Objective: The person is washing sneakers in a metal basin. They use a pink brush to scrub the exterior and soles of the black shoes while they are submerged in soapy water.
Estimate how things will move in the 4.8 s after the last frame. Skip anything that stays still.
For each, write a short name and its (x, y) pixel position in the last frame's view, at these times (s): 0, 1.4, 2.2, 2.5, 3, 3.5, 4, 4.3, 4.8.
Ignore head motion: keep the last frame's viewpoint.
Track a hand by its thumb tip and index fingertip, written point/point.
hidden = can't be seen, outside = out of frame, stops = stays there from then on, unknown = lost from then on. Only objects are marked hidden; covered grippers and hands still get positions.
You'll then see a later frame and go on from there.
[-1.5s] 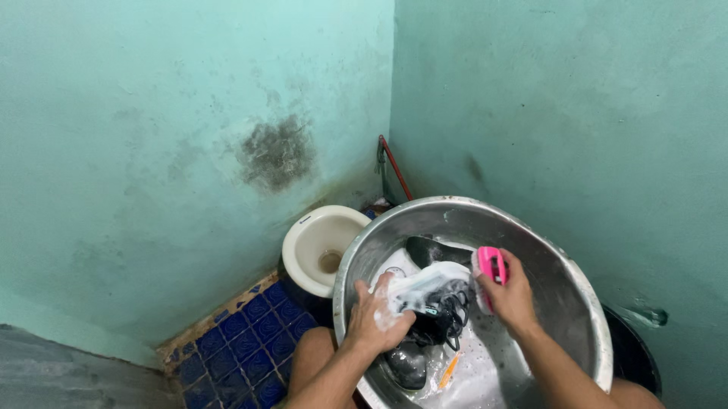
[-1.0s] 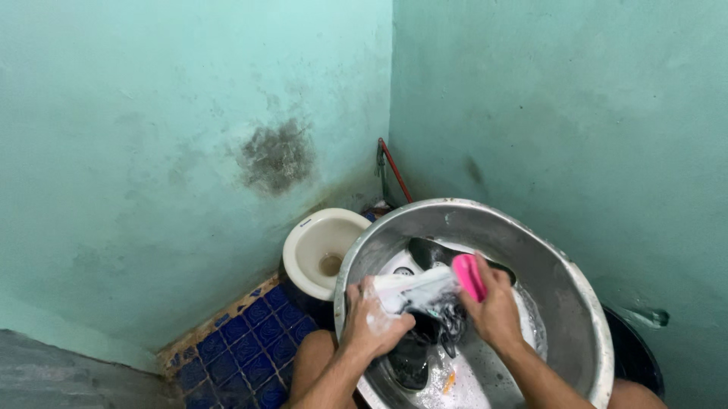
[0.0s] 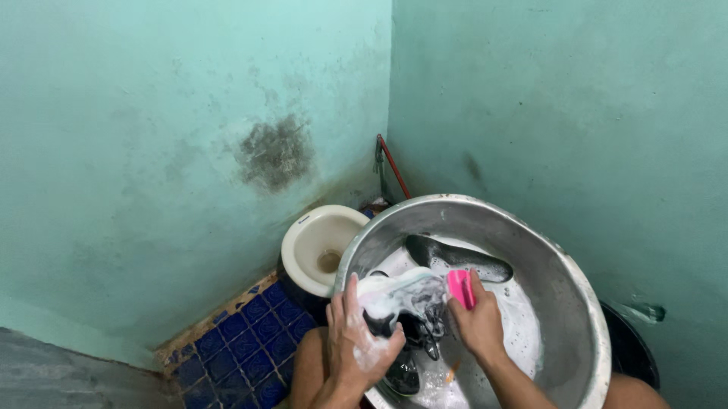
black sneaker with white sole: (403, 302) (400, 308) (402, 310) (407, 312) (397, 316) (396, 318) (399, 318) (385, 321) (398, 320)
pink scrub brush: (460, 289) (451, 285) (459, 284) (490, 289) (430, 288) (427, 285) (435, 287) (415, 307) (432, 294)
left hand: (396, 326)/(348, 273) (389, 347)/(363, 283) (390, 352)/(360, 291) stops
right hand: (451, 300)/(475, 266) (436, 297)/(458, 259) (451, 298)/(469, 266) (480, 302)/(505, 274) (420, 307)/(438, 259) (421, 302)/(432, 259) (421, 308)/(439, 275) (410, 325)/(411, 279) (427, 314)/(430, 273)

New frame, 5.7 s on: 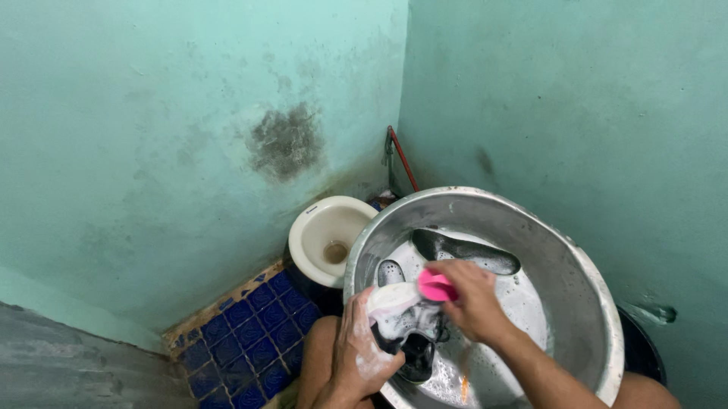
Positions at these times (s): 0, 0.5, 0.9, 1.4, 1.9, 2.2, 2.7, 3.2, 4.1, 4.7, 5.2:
pink scrub brush: (436, 286) (427, 290) (489, 273) (476, 268) (471, 267) (464, 260) (472, 267) (463, 259) (476, 268) (459, 263) (471, 273)
right hand: (446, 303)/(428, 269) (428, 300)/(426, 278) (480, 290)/(485, 278) (463, 265)/(474, 282) (461, 263)/(471, 282) (454, 254)/(472, 272) (461, 265)/(468, 283) (450, 255)/(462, 274) (466, 256)/(470, 277) (447, 266)/(452, 275) (465, 258)/(480, 283)

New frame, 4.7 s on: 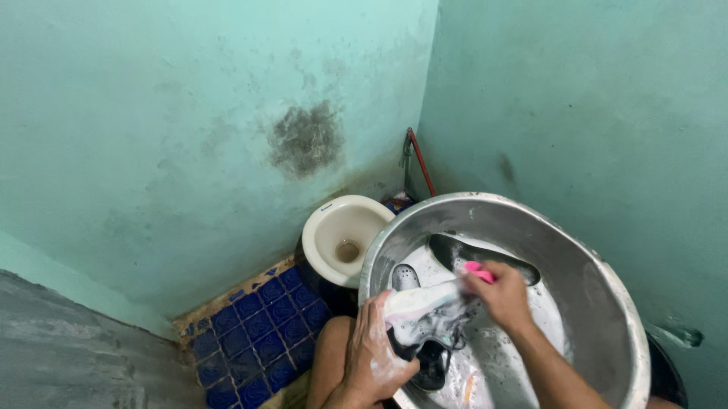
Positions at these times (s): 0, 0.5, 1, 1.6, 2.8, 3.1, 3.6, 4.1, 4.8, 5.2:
black sneaker with white sole: (429, 315) (431, 313) (433, 315) (429, 316) (431, 313) (431, 315) (432, 315) (423, 317) (413, 320) (422, 320)
pink scrub brush: (477, 273) (488, 283) (485, 272) (481, 269) (489, 276) (485, 274) (489, 276) (461, 284) (432, 283) (452, 284)
right hand: (465, 275)/(469, 284) (483, 268)/(498, 294) (481, 258)/(492, 283) (478, 257)/(485, 281) (474, 272)/(481, 282) (475, 266)/(485, 289) (470, 268)/(475, 282) (445, 285)/(459, 293) (416, 286)/(434, 293) (435, 288)/(446, 293)

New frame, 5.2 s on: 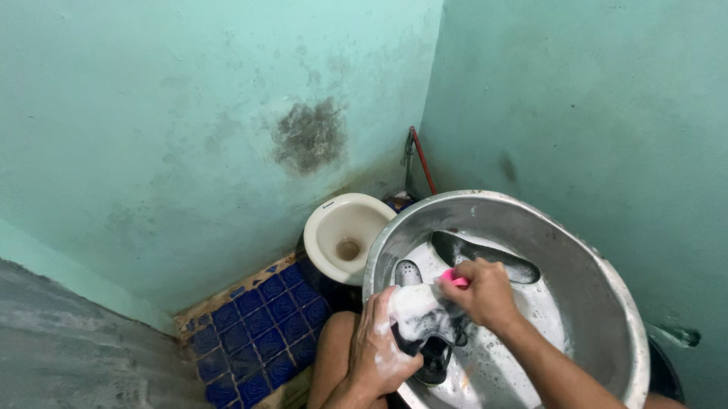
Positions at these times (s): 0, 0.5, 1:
pink scrub brush: (453, 279) (500, 277) (501, 312)
right hand: (436, 284)/(448, 289) (488, 290)/(503, 268) (488, 321)/(514, 293)

